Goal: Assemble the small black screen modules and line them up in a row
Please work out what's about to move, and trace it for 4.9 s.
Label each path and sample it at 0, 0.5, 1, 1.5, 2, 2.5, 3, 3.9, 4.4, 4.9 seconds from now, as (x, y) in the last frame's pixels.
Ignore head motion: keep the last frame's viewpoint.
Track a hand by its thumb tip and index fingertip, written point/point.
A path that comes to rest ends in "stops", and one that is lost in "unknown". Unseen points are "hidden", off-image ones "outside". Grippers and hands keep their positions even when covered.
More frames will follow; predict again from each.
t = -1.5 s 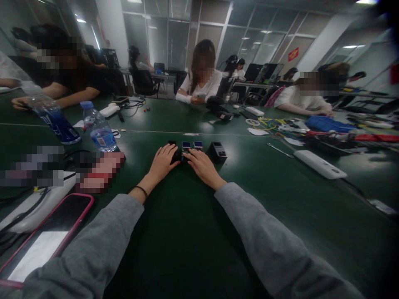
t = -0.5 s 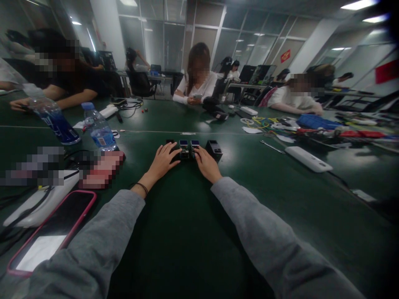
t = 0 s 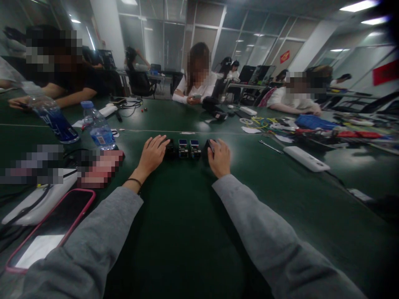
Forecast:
left hand: (165, 150)/(169, 142) (158, 153)/(159, 148) stops
right hand: (208, 149)/(209, 142) (209, 154)/(212, 143) (204, 155)/(208, 144) stops

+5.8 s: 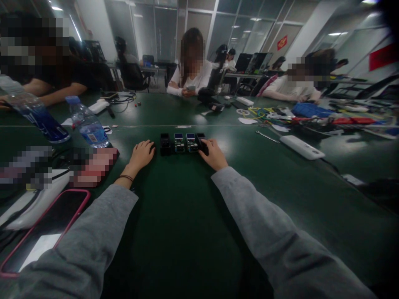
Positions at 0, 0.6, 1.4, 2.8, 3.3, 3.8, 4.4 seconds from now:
black plastic module case: (201, 144) (202, 143) (205, 141) hidden (339, 198) stops
right hand: (200, 152)/(201, 140) (200, 151)/(202, 141) (209, 142)/(208, 139) unknown

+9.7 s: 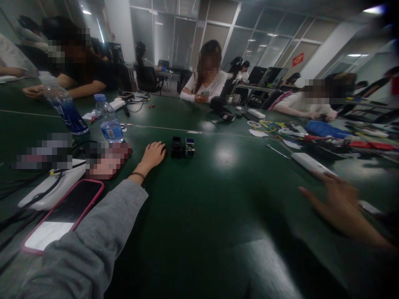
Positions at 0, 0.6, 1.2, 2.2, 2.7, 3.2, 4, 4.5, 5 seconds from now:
green circuit board with screen: (190, 147) (193, 148) (199, 149) (204, 149) stops
left hand: (165, 149)/(165, 145) (164, 150)/(165, 144) (164, 150)/(165, 145) (164, 150)/(165, 145) (165, 145)/(168, 141) (183, 158)/(180, 143) (186, 160)/(182, 140) (169, 149)/(179, 139) (174, 153)/(184, 144)

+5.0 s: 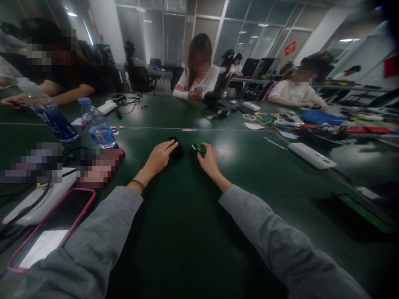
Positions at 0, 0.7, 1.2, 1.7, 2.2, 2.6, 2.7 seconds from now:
left hand: (168, 154)/(178, 143) (164, 152)/(164, 146) stops

